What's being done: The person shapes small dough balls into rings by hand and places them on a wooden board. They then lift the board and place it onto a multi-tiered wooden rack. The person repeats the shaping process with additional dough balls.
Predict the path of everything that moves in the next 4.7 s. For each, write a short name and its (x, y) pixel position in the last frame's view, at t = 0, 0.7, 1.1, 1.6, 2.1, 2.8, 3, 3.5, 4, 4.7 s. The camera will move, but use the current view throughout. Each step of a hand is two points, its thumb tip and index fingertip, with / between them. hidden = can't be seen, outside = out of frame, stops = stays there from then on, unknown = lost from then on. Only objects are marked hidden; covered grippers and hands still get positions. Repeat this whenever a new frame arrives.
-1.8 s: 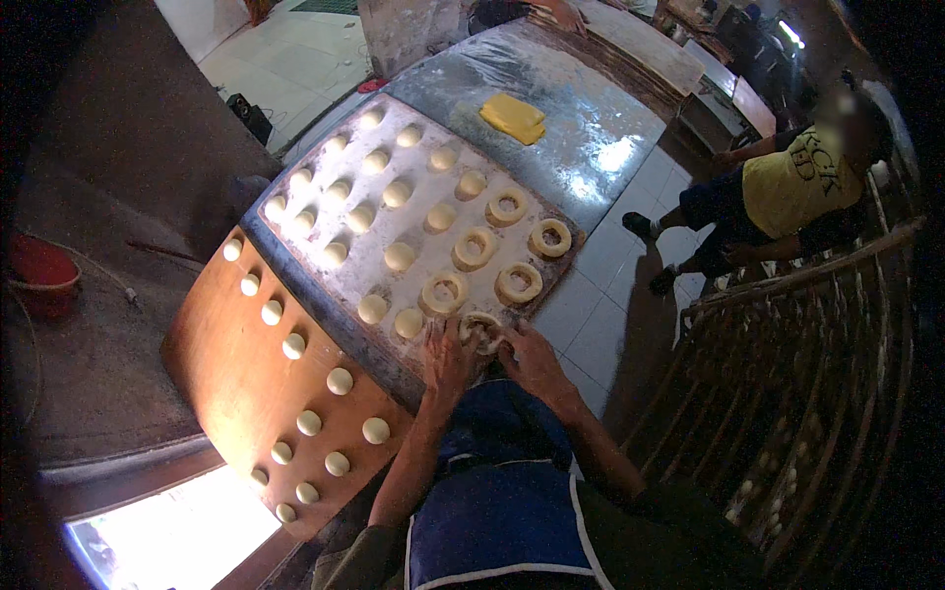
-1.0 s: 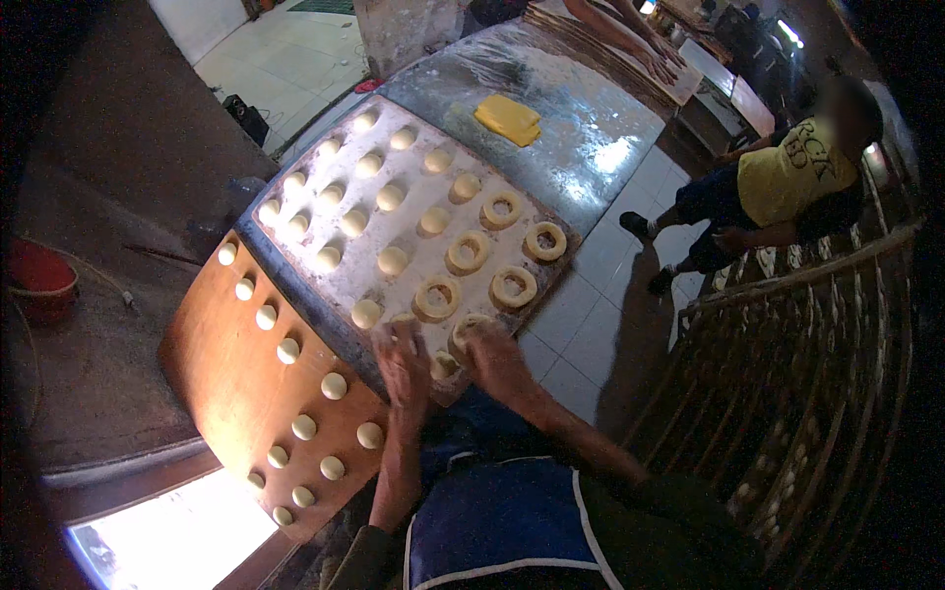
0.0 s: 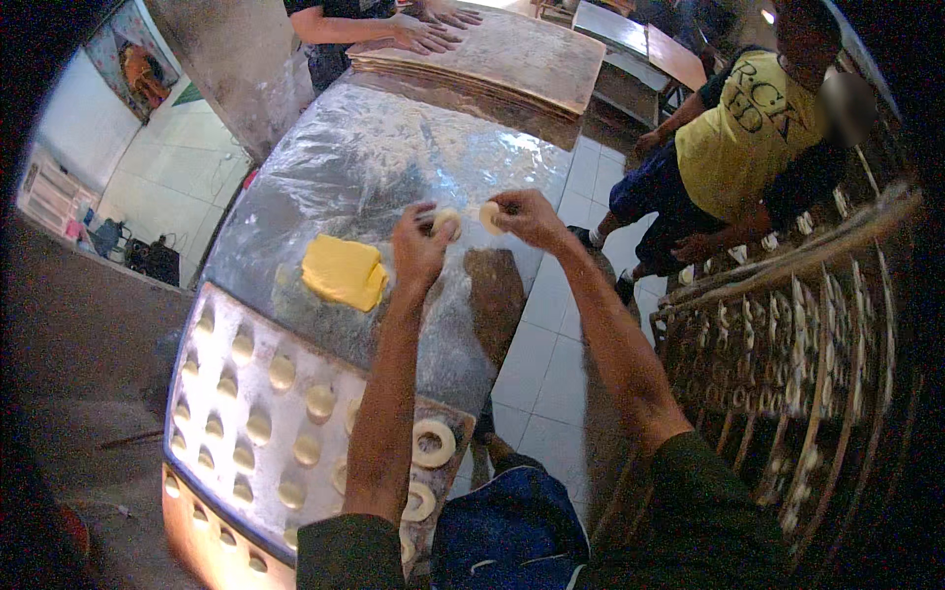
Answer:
dough piece: (446, 223) (420, 318) (355, 454) (357, 548) (373, 579) (372, 574) (377, 568) (369, 574) stops
dough piece: (492, 217) (443, 220) (443, 220) (443, 220) (443, 220) (443, 220) (443, 220) (449, 212) (484, 224) (387, 439)
left hand: (447, 230)/(432, 215) (421, 326)/(417, 322) (359, 461)/(337, 448) (338, 551)/(345, 536) (345, 579)/(363, 568) (358, 578)/(364, 572) (370, 569)/(358, 569) (357, 567)/(337, 571) (410, 416)/(391, 409) (390, 436)/(371, 420)
right hand: (493, 223)/(490, 214) (433, 324)/(429, 301) (356, 430)/(343, 428) (334, 535)/(358, 530) (355, 572)/(380, 565) (382, 584)/(375, 566) (403, 562)/(378, 541) (452, 209)/(462, 195) (490, 225)/(490, 212) (407, 441)/(372, 410)

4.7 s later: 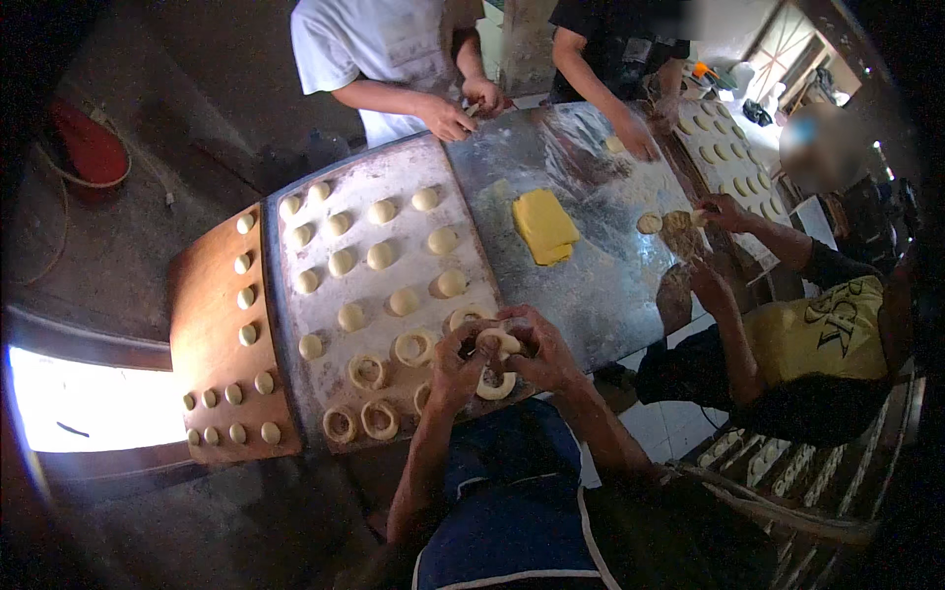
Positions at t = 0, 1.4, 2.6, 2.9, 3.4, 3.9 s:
dough piece: (498, 344) (399, 374) (322, 380) stops
dough piece: (452, 282) (452, 282) (455, 282) (496, 283) (560, 287) (642, 277)
dough piece: (403, 301) (403, 301) (403, 301) (433, 297) (489, 289) (611, 274)
left hand: (498, 345)/(492, 325) (365, 360)/(386, 365) (323, 377)/(306, 362) (405, 307)/(395, 288) (491, 298)/(476, 283) (618, 280)/(608, 264)
right hand: (505, 358)/(500, 320) (400, 362)/(403, 360) (454, 297)/(458, 269) (448, 288)/(448, 273) (558, 293)/(563, 280) (642, 282)/(651, 277)

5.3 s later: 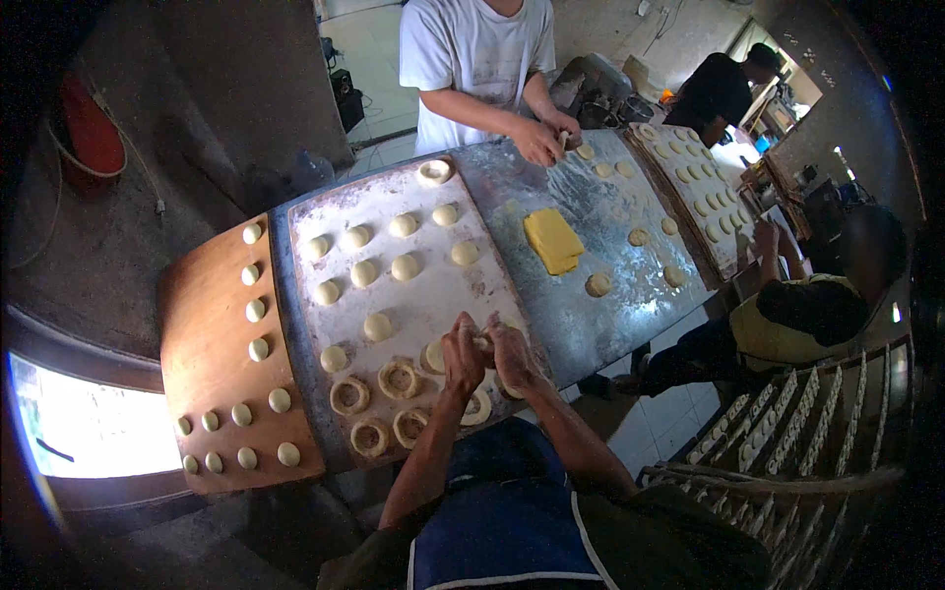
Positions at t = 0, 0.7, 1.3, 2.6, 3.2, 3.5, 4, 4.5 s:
dough piece: (598, 285) (598, 285) (598, 285) (575, 296) (562, 291) (557, 300) (511, 316) hidden
dough piece: (483, 344) (474, 363) (488, 343) (481, 292) stops
left hand: (460, 317)/(474, 329) (460, 340)/(466, 346) (466, 324)/(472, 335) (574, 293)/(570, 288) (556, 293)/(553, 292) (557, 304)/(548, 289) (515, 304)/(512, 301) (477, 329)/(467, 318)
right hand: (495, 323)/(484, 328) (479, 360)/(478, 336) (489, 337)/(486, 342) (576, 301)/(578, 287) (567, 297)/(574, 273) (568, 278)/(548, 271) (515, 299)/(507, 310) (476, 329)/(478, 336)

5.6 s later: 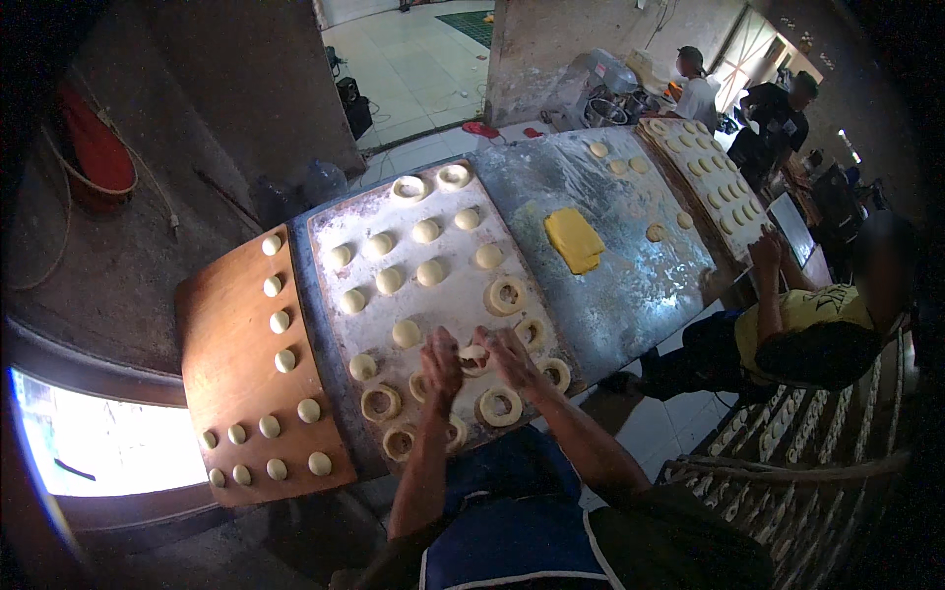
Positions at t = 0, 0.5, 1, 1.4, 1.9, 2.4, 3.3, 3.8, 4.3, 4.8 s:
dough piece: (472, 358) (453, 310) stops
dough ring: (529, 335) (532, 334) (552, 356) (555, 359) (544, 356) (515, 332) (532, 335) (527, 334) stops
dough piece: (363, 366) (363, 366) (363, 366) (363, 366) (363, 366) (363, 366) (363, 366) (363, 366) (362, 365) (427, 330)
dough piece: (406, 332) (406, 332) (406, 332) (406, 332) (406, 332) (406, 332) (406, 332) (406, 332) (399, 338) (512, 298)
left hand: (444, 338)/(449, 346) (507, 336)/(504, 323) (533, 336)/(534, 337) (531, 339)/(549, 342) (526, 346)/(520, 340) (504, 338)/(499, 324) (543, 324)/(539, 321) (534, 319)/(523, 296) (361, 365)/(341, 360) (431, 337)/(419, 323)
right hand: (475, 339)/(469, 350) (536, 333)/(550, 325) (560, 342)/(555, 353) (560, 352)/(548, 351) (553, 345)/(545, 356) (635, 222)/(643, 212) (659, 272)/(662, 251) (537, 301)/(525, 290) (401, 337)/(406, 319) (513, 309)/(499, 297)

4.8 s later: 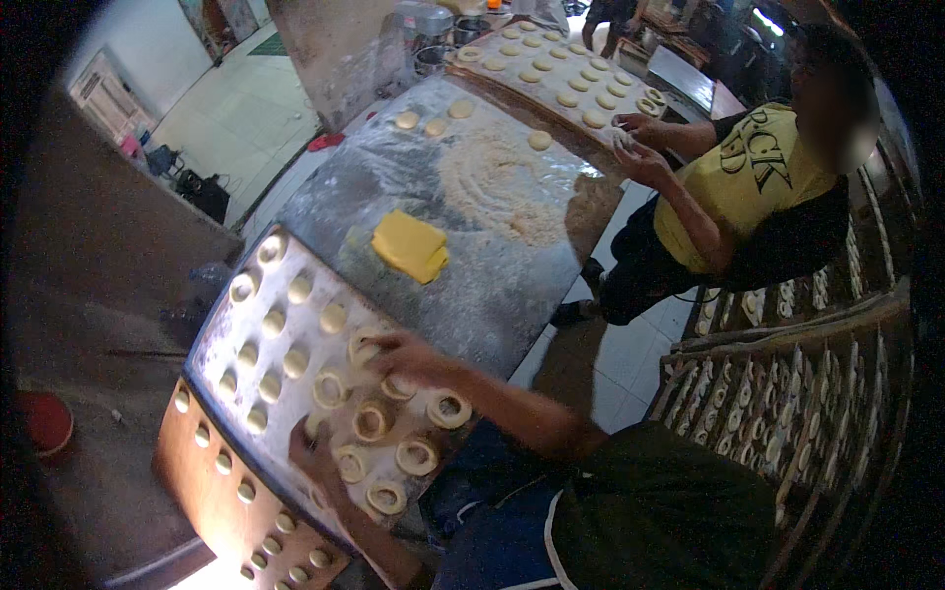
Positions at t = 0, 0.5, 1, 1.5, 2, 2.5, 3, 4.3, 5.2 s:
dough piece: (313, 426) (510, 237) (468, 287) (383, 389) (358, 443) (352, 456) (346, 469) (302, 430) (302, 430)
dough piece: (369, 354) (539, 232) (507, 240) stops
left hand: (325, 425)/(310, 417) (514, 242)/(502, 227) (463, 292)/(466, 286) (377, 403)/(362, 386) (334, 439)/(349, 440) (325, 462)/(340, 461) (319, 464)/(339, 462) (369, 379)/(326, 349) (389, 365)/(401, 367)
right hand: (373, 367)/(359, 356) (548, 234)/(557, 224) (477, 298)/(481, 281) (383, 371)/(371, 364) (343, 422)/(368, 440) (326, 465)/(358, 468) (320, 460)/(352, 466) (358, 350)/(365, 350) (400, 349)/(408, 371)

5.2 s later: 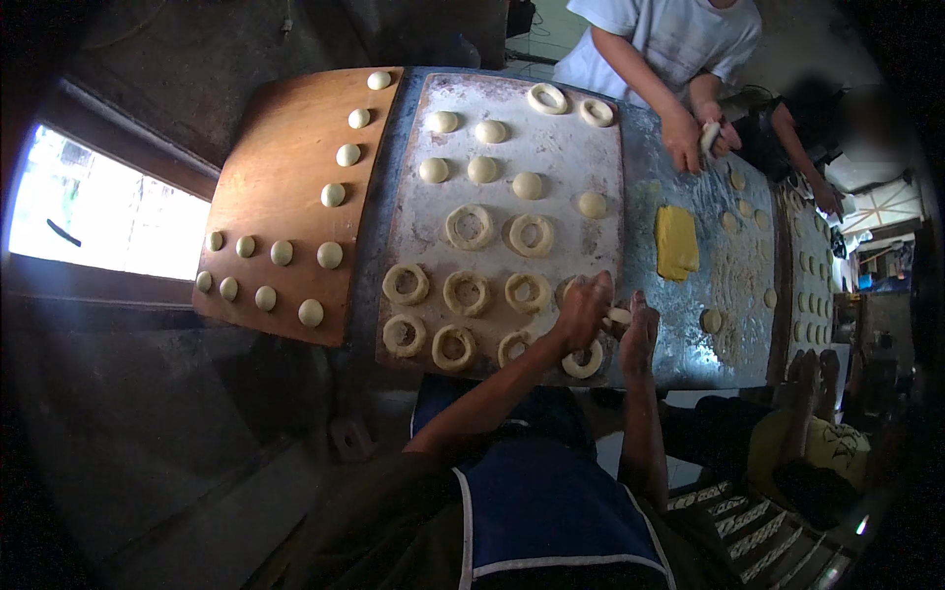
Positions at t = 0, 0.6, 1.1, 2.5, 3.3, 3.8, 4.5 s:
dough piece: (712, 320) (712, 320) (714, 321) (599, 291) (492, 268) (419, 251) (420, 222)
left hand: (612, 287)/(602, 296) (574, 219)/(569, 214) (620, 268)/(627, 249) (571, 262)/(583, 275) (464, 239)/(487, 258) (392, 226)/(407, 241) (417, 214)/(412, 193)
right hand: (638, 292)/(611, 306) (612, 261)/(642, 244) (709, 325)/(717, 317) (616, 266)/(591, 272) (509, 246)/(497, 274) (429, 231)/(438, 252) (607, 206)/(618, 194)

